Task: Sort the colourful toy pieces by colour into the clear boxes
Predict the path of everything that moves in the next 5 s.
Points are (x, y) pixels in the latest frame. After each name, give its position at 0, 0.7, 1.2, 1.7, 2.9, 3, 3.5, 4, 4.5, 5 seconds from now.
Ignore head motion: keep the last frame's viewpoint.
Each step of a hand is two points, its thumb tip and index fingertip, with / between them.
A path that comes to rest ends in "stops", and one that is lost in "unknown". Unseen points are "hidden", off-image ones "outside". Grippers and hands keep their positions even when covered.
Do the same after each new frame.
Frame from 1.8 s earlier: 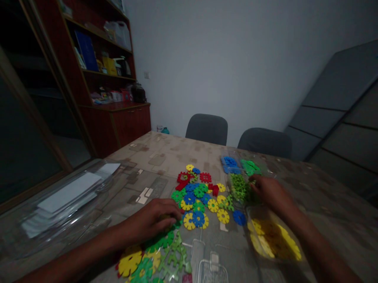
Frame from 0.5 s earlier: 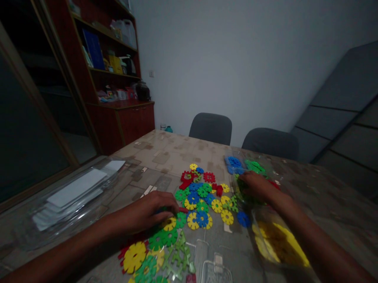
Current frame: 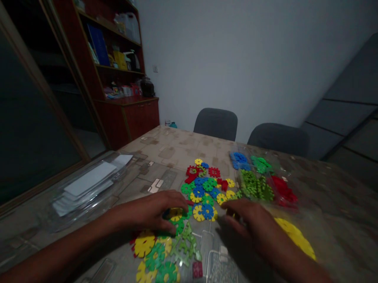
small lime green toy piece: (239, 199) (239, 199) (239, 199) (239, 199) (239, 199) (239, 199) (240, 196) (241, 194) (243, 191) hidden
right hand: (228, 216)/(220, 207) (199, 245)/(197, 247) (190, 255)/(192, 232) (195, 252)/(193, 237) (253, 173)/(255, 170) (253, 172)/(256, 169) (250, 186)/(241, 187) (234, 198)/(227, 197) (241, 195)/(240, 195) (259, 180)/(257, 185)

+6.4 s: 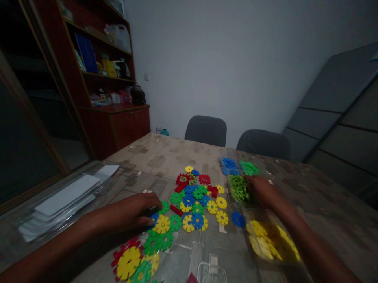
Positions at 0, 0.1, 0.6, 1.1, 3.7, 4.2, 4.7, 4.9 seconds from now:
yellow flower disc: hidden hidden hidden hidden (156, 259) outside (186, 281) (186, 280)
yellow flower disc: (128, 263) (128, 263) (128, 263) (128, 263) hidden (163, 249) (159, 250) (159, 249)
left hand: (150, 223)/(161, 215) (150, 223)/(161, 215) (150, 224)/(159, 216) (147, 237)/(163, 216) unknown
right hand: (248, 184)/(243, 183) (248, 183)/(243, 182) (247, 181)/(243, 176) (234, 191)/(230, 188) unknown

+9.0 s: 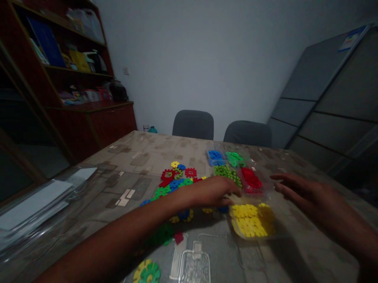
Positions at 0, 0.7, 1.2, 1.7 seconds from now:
left hand: (233, 205)/(243, 200) (141, 221)/(151, 206) (155, 210)/(163, 201) (167, 234)/(174, 213)
right hand: (278, 186)/(269, 181) (189, 221)/(178, 210) (188, 220)/(191, 215) (188, 221)/(190, 212)

